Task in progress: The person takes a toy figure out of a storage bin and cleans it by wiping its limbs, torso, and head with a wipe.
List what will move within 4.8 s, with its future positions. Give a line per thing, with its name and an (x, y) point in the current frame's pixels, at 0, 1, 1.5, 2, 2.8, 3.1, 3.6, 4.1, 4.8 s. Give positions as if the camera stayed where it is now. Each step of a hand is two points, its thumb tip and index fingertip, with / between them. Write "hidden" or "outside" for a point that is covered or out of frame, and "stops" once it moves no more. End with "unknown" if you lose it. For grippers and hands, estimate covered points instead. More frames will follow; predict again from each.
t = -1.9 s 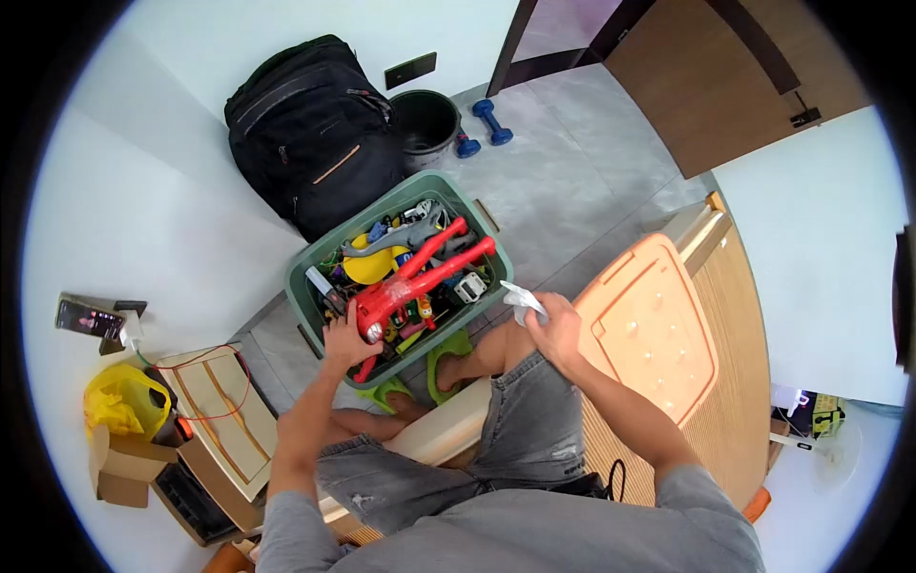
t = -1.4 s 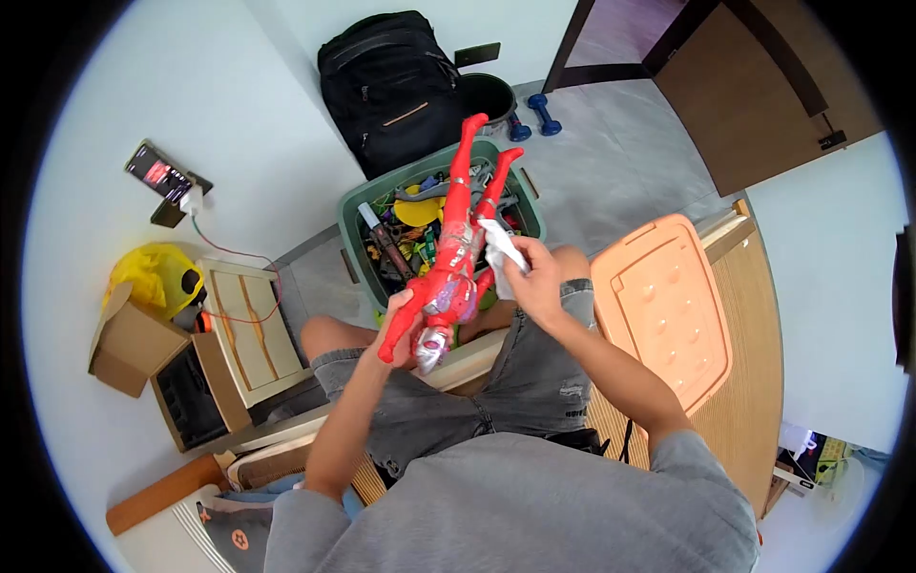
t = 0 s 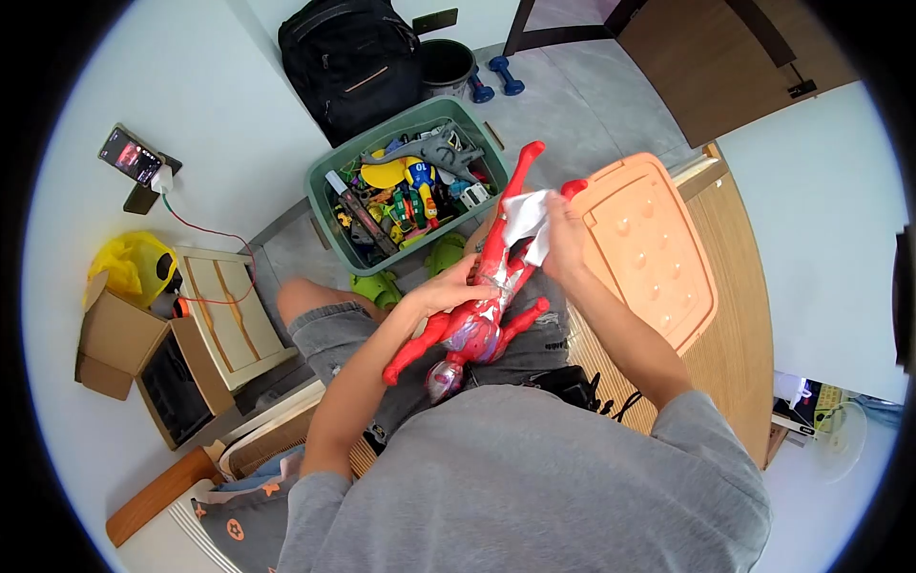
large red action figure: (494, 284) (458, 299) (462, 301) (457, 303) (455, 317) (454, 317) (458, 323) (444, 320) (422, 324)
white wipe: (527, 221) (464, 263) (465, 271) (503, 233) (471, 236) (471, 240) (458, 277) (457, 274) (471, 246)
left hand: (495, 294)/(493, 263) (479, 312)/(472, 279) (477, 314)/(465, 278) (481, 310)/(467, 287) (482, 317)/(465, 290) (481, 318)/(462, 290) (484, 325)/(465, 288) (467, 327)/(442, 276) (443, 332)/(399, 286)
right hand: (546, 194)/(535, 196) (475, 282)/(474, 268) (467, 289)/(462, 276) (510, 210)/(504, 205) (470, 252)/(466, 242) (473, 251)/(470, 241) (465, 289)/(459, 279) (467, 278)/(459, 268) (473, 246)/(468, 235)

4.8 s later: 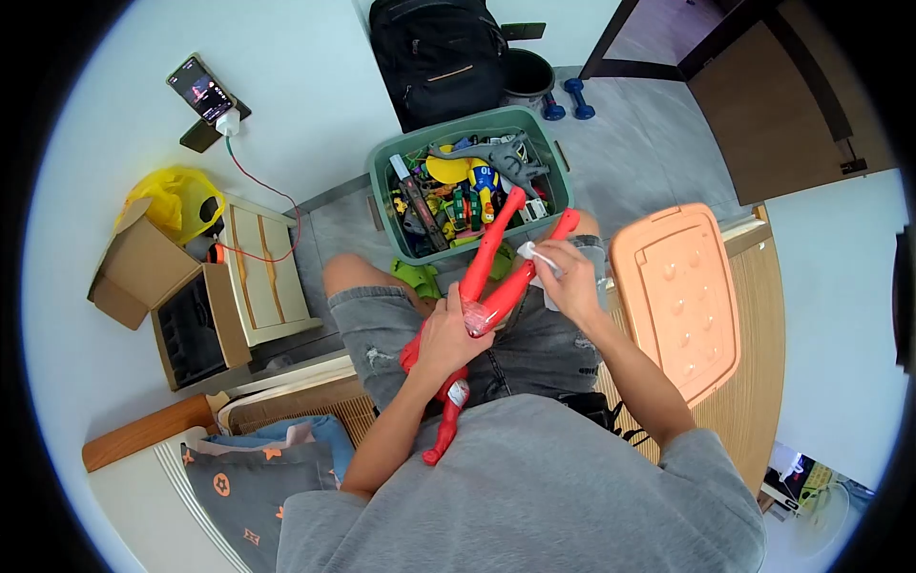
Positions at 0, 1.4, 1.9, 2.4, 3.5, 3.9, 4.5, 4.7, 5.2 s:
large red action figure: (471, 324) (460, 326) (461, 328) (467, 328) (466, 329) (465, 336) (439, 340) (434, 338) (448, 345)
white wipe: (537, 259) (499, 269) (477, 274) (489, 287) (478, 273) (548, 234) (455, 316) (471, 293) (512, 257)
left hand: (489, 336)/(455, 283) (488, 341)/(449, 290) (489, 347)/(455, 299) (486, 342)/(466, 275) (489, 349)/(450, 285) (494, 345)/(468, 289) (466, 347)/(445, 329) (458, 345)/(441, 322) (469, 356)/(454, 319)
right hand: (538, 260)/(536, 249) (500, 249)/(499, 238) (464, 311)/(460, 291) (584, 210)/(593, 201) (472, 319)/(456, 298) (573, 207)/(569, 196) (462, 332)/(451, 320) (487, 304)/(472, 291) (521, 266)/(506, 245)

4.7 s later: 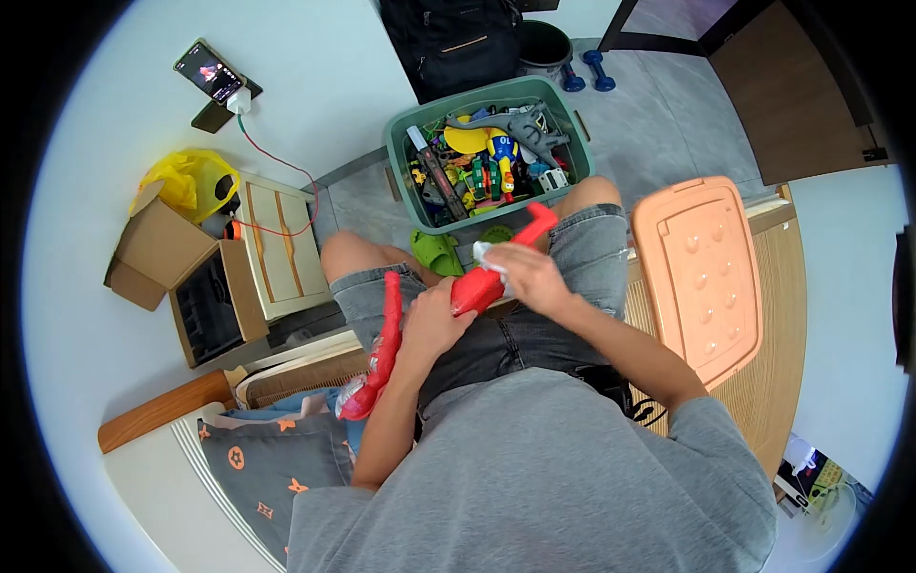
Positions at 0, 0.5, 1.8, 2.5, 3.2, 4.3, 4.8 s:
large red action figure: (449, 305) (463, 311) (461, 317) stops
white wipe: (487, 258) (527, 218) (539, 239) (521, 255) (521, 235) (572, 203) (530, 207)
left hand: (473, 312)/(456, 288) (484, 323)/(469, 285) (521, 301)/(503, 276) (519, 294)/(496, 272) stops
right hand: (503, 269)/(488, 256) (536, 227)/(520, 206) (540, 250)/(534, 236) (537, 242)/(543, 254) (527, 242)/(528, 231) (576, 193)/(575, 183) (545, 212)/(544, 201)

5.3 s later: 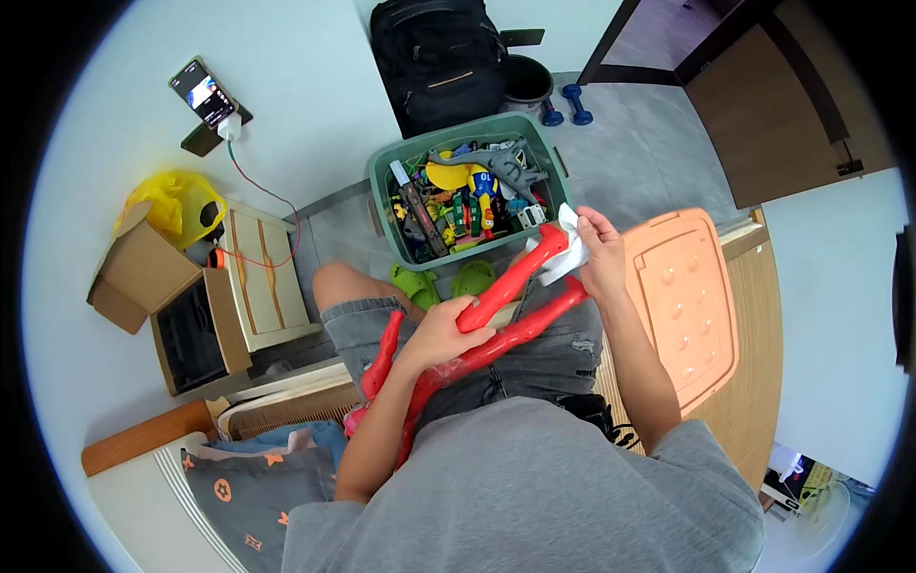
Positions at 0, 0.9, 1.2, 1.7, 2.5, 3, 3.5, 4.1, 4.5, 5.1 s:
large red action figure: (444, 361) (436, 371) (445, 389) (437, 397) (436, 405) (435, 407) (434, 410) (433, 410) (408, 422) (399, 421)
white wipe: (565, 248) (547, 234) (527, 275) (512, 294) (512, 281) (511, 292) (520, 279) (510, 277) (493, 302) (499, 331)
left hand: (493, 334)/(478, 314) (510, 292)/(505, 271) (508, 302)/(503, 285) (490, 313)/(485, 296) (487, 312)/(482, 299) (490, 319)/(485, 304) (485, 318)/(480, 303) (485, 322)/(480, 303) (458, 346)/(466, 341) (432, 342)/(455, 345)
right hand: (583, 218)/(576, 211) (548, 227)/(541, 221) (520, 270)/(513, 248) (508, 285)/(491, 273) (512, 267)/(493, 255) (500, 283)/(487, 268) (523, 240)/(506, 240) (504, 268)/(495, 264) (485, 288)/(462, 277) (473, 293)/(460, 300)

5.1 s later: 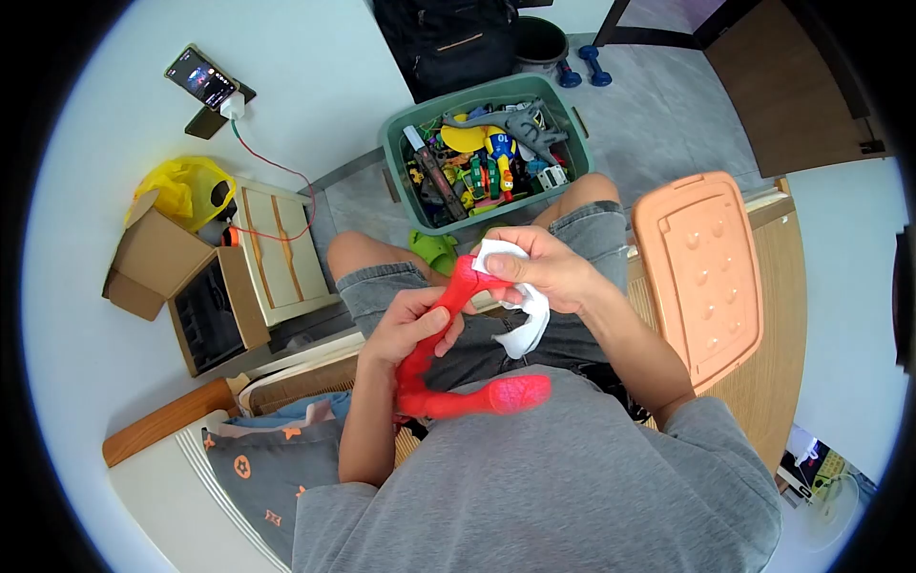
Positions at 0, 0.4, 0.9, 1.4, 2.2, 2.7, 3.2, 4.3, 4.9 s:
large red action figure: (411, 391) (411, 390) (407, 389) (416, 388) (408, 403) (413, 396) (432, 367) (426, 347) (437, 340)
white wipe: (515, 294) (529, 296) (517, 289) (527, 263) (505, 239) (505, 235) (467, 267) (444, 261) (466, 246)
left hand: (444, 306)/(470, 309) (435, 303)/(466, 307) (443, 309)/(468, 313) (472, 288)/(483, 289) (458, 263)/(477, 285) (454, 257)/(473, 284) (462, 244)/(489, 265) (396, 245)/(424, 249) (438, 263)/(450, 241)
right hand: (486, 253)/(474, 262) (502, 254)/(469, 258) (492, 263)/(477, 268) (501, 239)/(495, 249) (490, 243)/(480, 217) (487, 240)/(489, 212) (465, 280)/(446, 254) (453, 270)/(442, 251) (462, 250)/(462, 243)

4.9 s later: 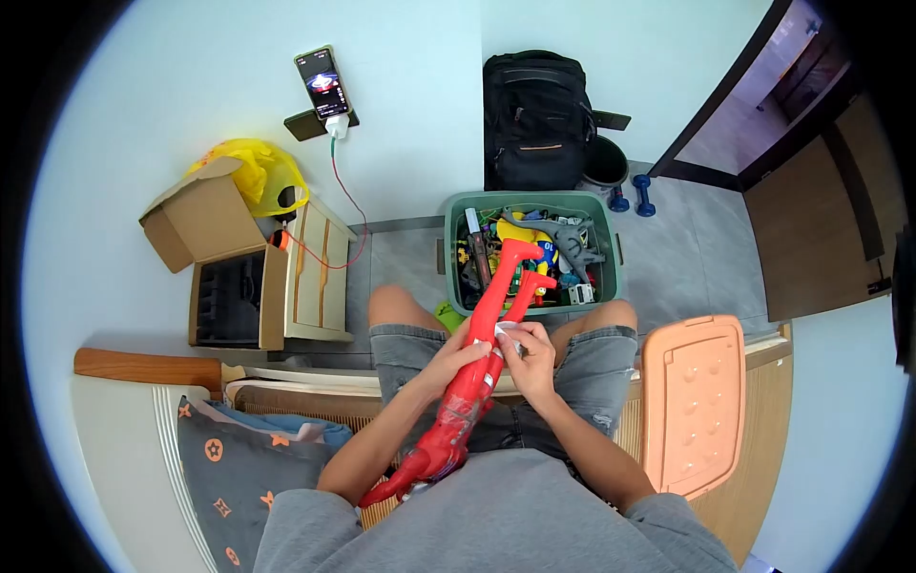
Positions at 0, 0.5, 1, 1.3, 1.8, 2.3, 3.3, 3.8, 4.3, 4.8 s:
large red action figure: (459, 405) (467, 414) (471, 416) (468, 421) (470, 424) (472, 424) (475, 428) (470, 425) (470, 424) (468, 416)
white wipe: (507, 335) (500, 332) (517, 317) (506, 334) (525, 308) (539, 296) (563, 288) (529, 322) (531, 322) (557, 323)
left hand: (483, 342)/(494, 327) (509, 370)/(509, 339) (516, 371)/(517, 327) (514, 370)/(514, 342) (519, 376)/(515, 322) (520, 381)/(519, 324) (527, 385)/(523, 330) (521, 378)/(518, 329) (521, 380)/(518, 332) (516, 372)/(511, 325)
right hand: (502, 338)/(503, 332) (498, 343)/(504, 326) (523, 321)/(529, 318) (514, 335)/(521, 332) (529, 312)/(534, 309) (540, 296)/(547, 296) (569, 289)/(574, 289) (535, 324)/(540, 320) (535, 326)/(541, 323) (593, 299)/(572, 290)

